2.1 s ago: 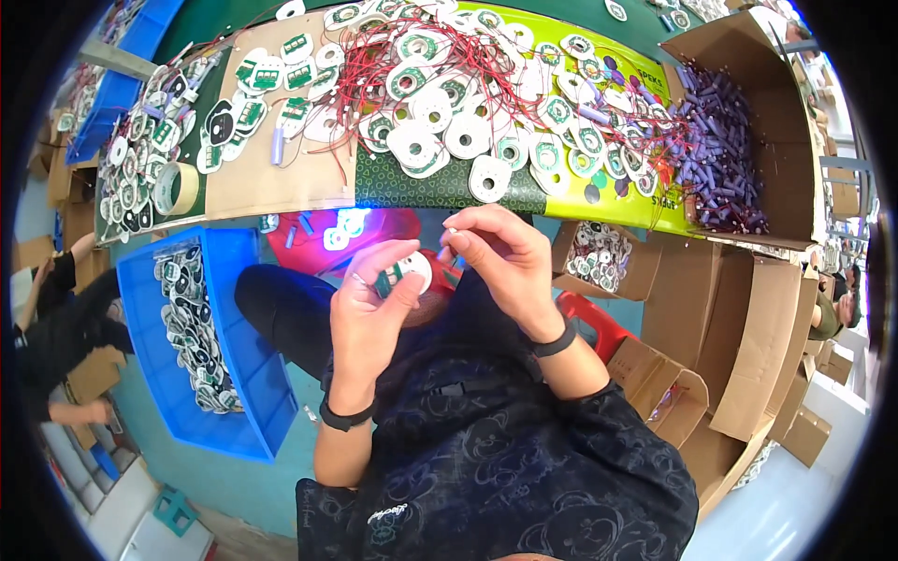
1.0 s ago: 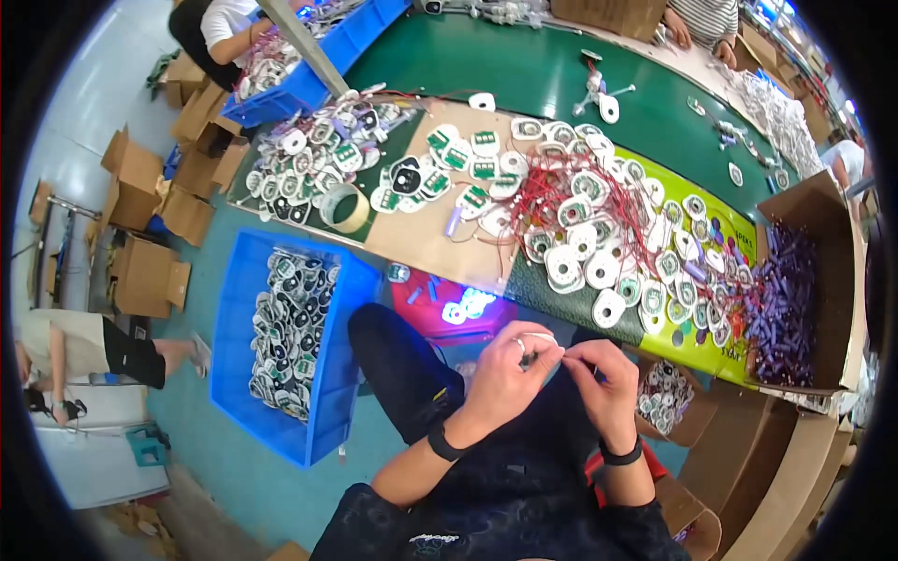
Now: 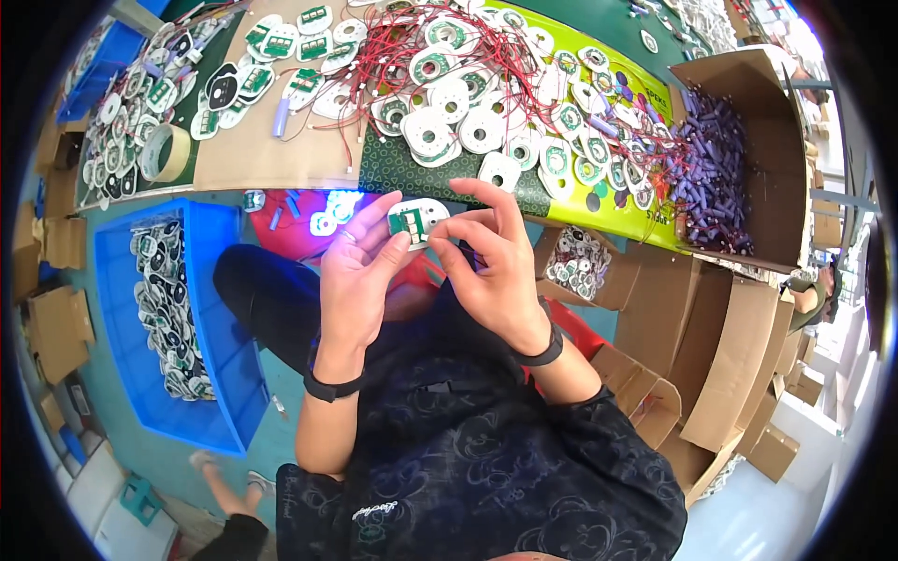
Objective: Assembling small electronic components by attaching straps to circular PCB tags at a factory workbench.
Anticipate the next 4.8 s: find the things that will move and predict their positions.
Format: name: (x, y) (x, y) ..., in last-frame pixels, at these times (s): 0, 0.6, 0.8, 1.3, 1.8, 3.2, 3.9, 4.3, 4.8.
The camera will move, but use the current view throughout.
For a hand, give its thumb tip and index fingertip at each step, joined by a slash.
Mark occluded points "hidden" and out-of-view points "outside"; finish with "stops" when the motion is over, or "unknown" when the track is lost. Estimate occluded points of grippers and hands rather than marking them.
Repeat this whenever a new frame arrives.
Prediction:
white plate with green circuit board: (417, 223) (413, 224) (417, 219) (403, 229) (409, 247) (421, 232) (421, 244) (419, 226) (417, 215)
purple battery with wires: (473, 257) hidden hidden hidden hidden hidden hidden hidden (431, 267)
white LED ring with wires: (593, 59) (593, 59) (593, 59) (593, 59) (597, 56) hidden hidden hidden (465, 234)
left hand: (403, 232)/(395, 192) (403, 234)/(395, 193) (407, 231)/(398, 193) (392, 236)/(386, 197) (395, 252)/(392, 217) (427, 219)/(431, 205) (424, 226)/(433, 218) (406, 214)/(409, 183) (404, 214)/(401, 186)
right hand: (440, 245)/(440, 234) (434, 242)/(432, 230) (436, 240)/(431, 229) (432, 249)/(427, 234) (601, 66)/(588, 50) (450, 237)/(450, 217) (451, 238)/(453, 220) (459, 227)/(460, 213) (445, 219)/(447, 207)

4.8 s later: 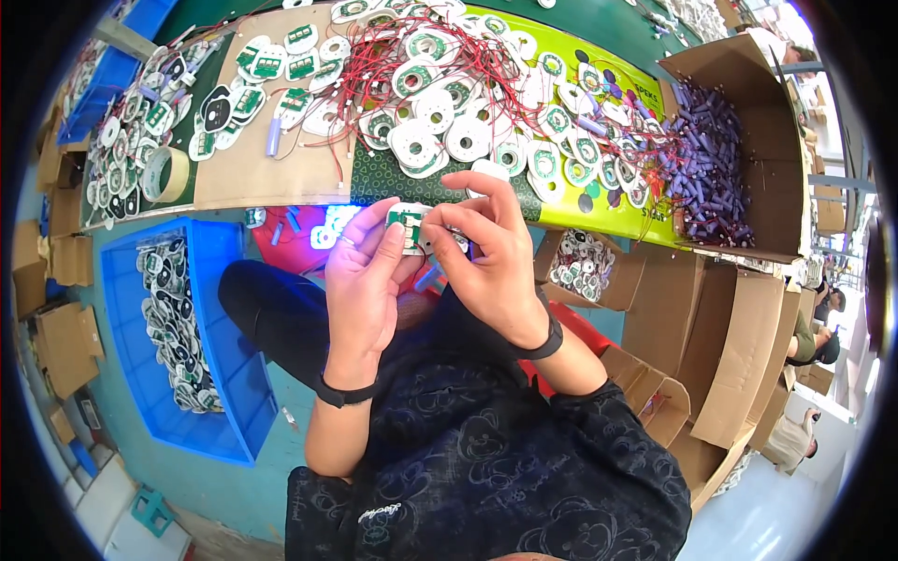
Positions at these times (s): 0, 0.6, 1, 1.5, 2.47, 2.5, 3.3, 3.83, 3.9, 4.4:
white plate with green circuit board: (410, 227) (399, 223) (390, 220) (364, 201) hidden hidden outside outside stops
purple battery with wires: (425, 278) (419, 273) hidden hidden outside outside outside outside stops
white LED ring with wires: (457, 244) hidden hidden hidden hidden hidden outside outside stops
left hand: (395, 227)/(392, 200) (381, 223)/(380, 199) (376, 222)/(371, 197) (353, 212)/(343, 176) unknown
right hand: (434, 231)/(436, 219) (420, 224)/(420, 214) (417, 224)/(415, 213) (396, 208)/(390, 194) (415, 297)/(405, 290) (416, 298)/(406, 292) (444, 282)/(441, 280) (447, 282)/(448, 281) (445, 277)/(445, 276) (326, 212)/(328, 183)

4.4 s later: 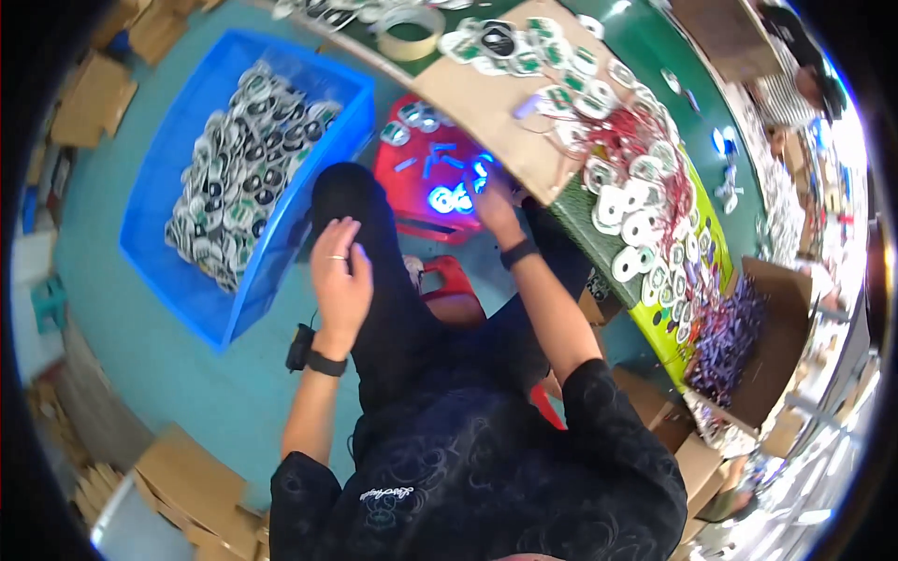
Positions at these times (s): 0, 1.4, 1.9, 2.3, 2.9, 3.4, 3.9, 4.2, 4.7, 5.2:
bunch of wired glowing LED assemblies: (442, 165) (456, 164) (463, 165) (445, 183) (671, 123) (695, 72) (639, 59) stops
left hand: (359, 245)/(358, 222) (375, 263)/(378, 246) unknown
right hand: (462, 182)/(477, 161) (430, 147)/(453, 136) (445, 137)/(449, 141) (452, 172)/(446, 177) (764, 115)/(768, 129) (737, 58)/(734, 67) (650, 32)/(650, 35) (676, 49)/(690, 44) (679, 249)/(675, 229) (581, 342)/(575, 329)

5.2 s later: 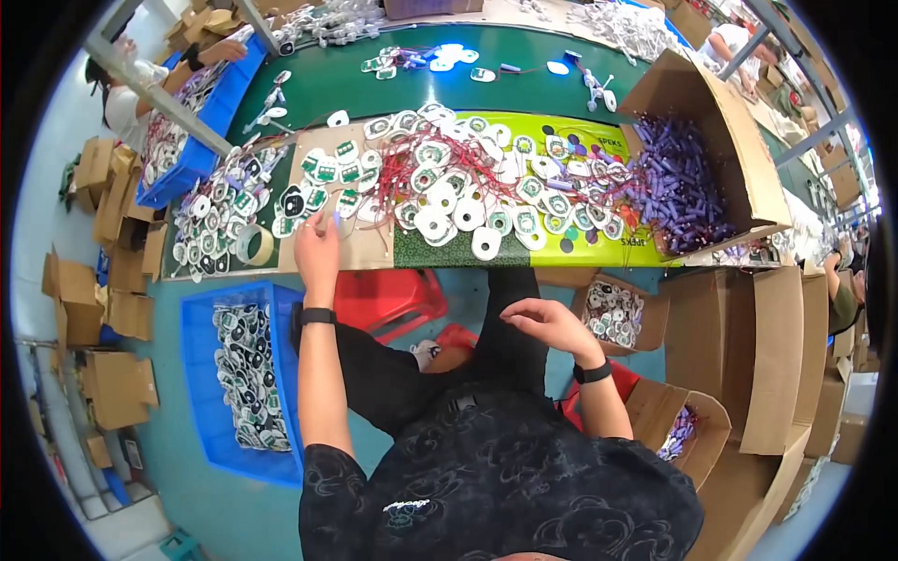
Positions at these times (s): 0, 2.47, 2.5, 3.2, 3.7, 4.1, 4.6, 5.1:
white plate with green circuit board: (348, 202) (453, 281) (454, 284) (459, 303) (459, 310) (466, 314) stops
left hand: (331, 221)/(321, 215) (439, 283)/(438, 264) (438, 286)/(437, 267) (449, 306)/(451, 286) (454, 309)/(458, 292) (458, 313)/(462, 298) stops
right hand: (515, 323)/(506, 318) (602, 180)/(599, 171) (615, 163)/(613, 155) (615, 130)/(611, 108) (624, 127)/(634, 123) (630, 140)/(639, 140) (665, 94)/(658, 99) (629, 147)/(638, 157)

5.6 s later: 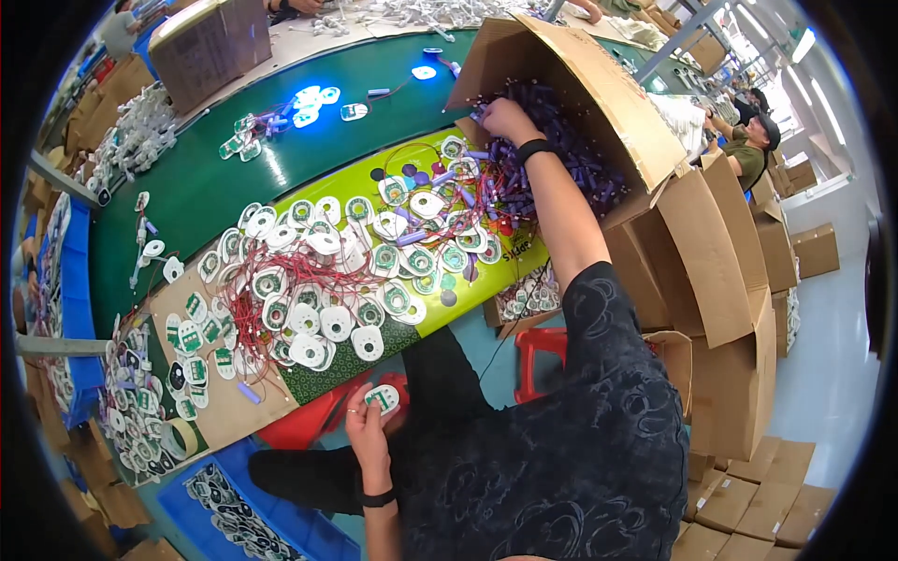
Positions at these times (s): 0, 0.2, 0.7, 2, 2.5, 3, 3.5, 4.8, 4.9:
white plate with green circuit board: (382, 401) (390, 399) (398, 406) (405, 408) (374, 378) (366, 392) (371, 408) (361, 400) (360, 400)
purple battery with wires: hidden hidden hidden (515, 102) (445, 244) hidden hidden hidden hidden
left hand: (374, 401)/(370, 386) (382, 399)/(378, 382) (394, 404)/(390, 388) (400, 407)/(397, 391) (368, 385)/(369, 366) (372, 396)/(370, 385) (373, 410)/(371, 398) (351, 407)/(343, 387) (351, 407)/(343, 388)
right hand: (488, 120)/(483, 114) (476, 121)/(477, 118) (485, 147)/(481, 142) (516, 112)/(519, 101) (434, 253)/(434, 243) (400, 413)/(381, 394) (389, 408)/(384, 404) (382, 403)/(376, 397) (381, 404)/(374, 398)

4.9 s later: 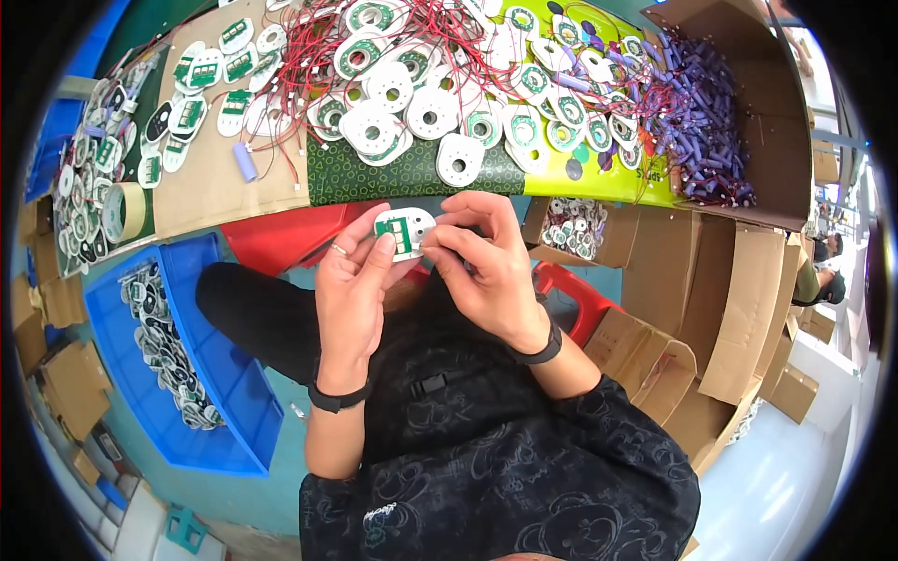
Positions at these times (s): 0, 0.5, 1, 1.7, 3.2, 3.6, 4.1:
white plate with green circuit board: (404, 233) (402, 233) (396, 228) (401, 260) (434, 152) (437, 156) (440, 163)
white LED ring with wires: hidden hidden hidden hidden (541, 142) (539, 150) (790, 64)
tangle of white rings and red wires: (379, 77) (379, 77) (379, 77) (379, 77) (379, 77) (379, 77) (461, 44)
left hand: (388, 236)/(386, 207) (389, 241)/(384, 204) (383, 244)/(376, 209) (385, 265)/(379, 230) (418, 146)/(437, 125) (417, 149)/(437, 131) (420, 149)/(443, 134)
right hand: (433, 251)/(433, 237) (427, 254)/(422, 243) (419, 250)/(408, 239) (513, 144)/(543, 127) (605, 70)/(606, 52) (527, 156)/(553, 124) (771, 26)/(748, 1)

